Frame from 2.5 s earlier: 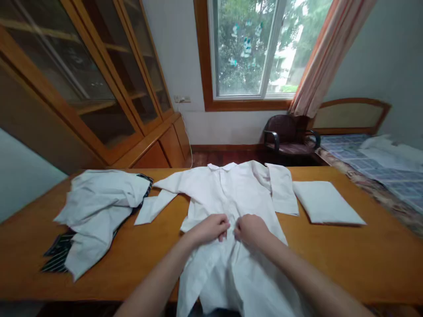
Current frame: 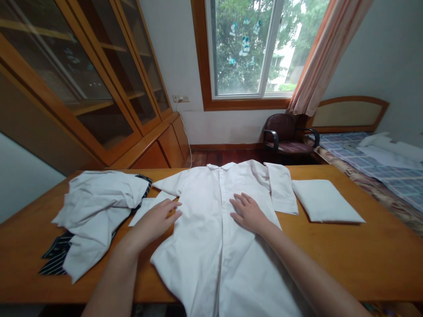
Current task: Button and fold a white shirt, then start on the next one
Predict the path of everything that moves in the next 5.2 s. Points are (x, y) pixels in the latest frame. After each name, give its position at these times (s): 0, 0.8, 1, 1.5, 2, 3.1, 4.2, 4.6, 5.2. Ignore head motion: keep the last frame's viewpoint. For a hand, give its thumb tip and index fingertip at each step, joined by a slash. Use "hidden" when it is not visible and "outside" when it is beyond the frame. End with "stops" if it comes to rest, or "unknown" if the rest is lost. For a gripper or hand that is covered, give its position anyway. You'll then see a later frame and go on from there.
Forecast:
right hand: (233, 214)/(231, 201) (231, 217)/(225, 208) (232, 217)/(227, 210) (218, 217)/(224, 213) (221, 216)/(225, 216) (221, 216)/(218, 216) (229, 209)/(225, 211) (228, 206)/(227, 209) (227, 202)/(226, 206)

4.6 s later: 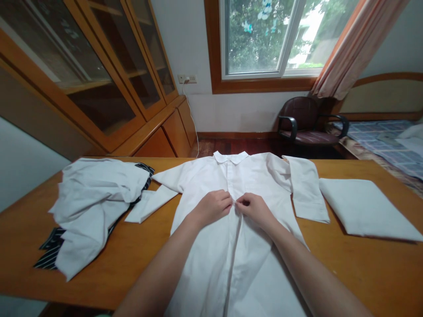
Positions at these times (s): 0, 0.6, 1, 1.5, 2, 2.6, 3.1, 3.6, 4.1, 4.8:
left hand: (230, 204)/(229, 209) (230, 205)/(227, 210) (230, 205)/(226, 208) (231, 205)/(228, 208) (231, 205)/(229, 207) (230, 204)/(232, 200) (230, 204)/(229, 204) stops

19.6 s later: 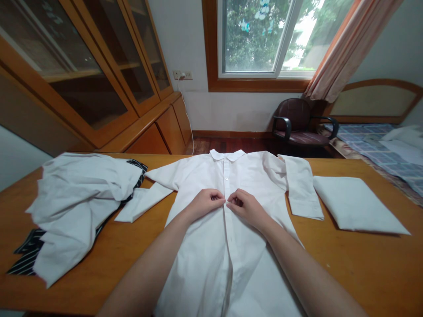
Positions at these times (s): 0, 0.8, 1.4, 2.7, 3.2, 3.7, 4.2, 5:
white button-up shirt: (227, 220) (227, 220) (227, 220) (227, 220) (227, 221) (229, 221) (229, 223) (226, 211)
left hand: (224, 202)/(225, 204) (224, 201)/(225, 203) (224, 201)/(225, 204) (225, 202)/(226, 205) (222, 194)/(224, 193) (217, 193)/(218, 182) (217, 199)/(216, 186) (217, 192)/(216, 179)
right hand: (229, 204)/(229, 203) (230, 203)/(228, 201) (229, 204)/(228, 201) (229, 205)/(227, 202) (231, 202)/(232, 201) (246, 203)/(246, 190) (247, 207)/(247, 191) (242, 190)/(244, 177)

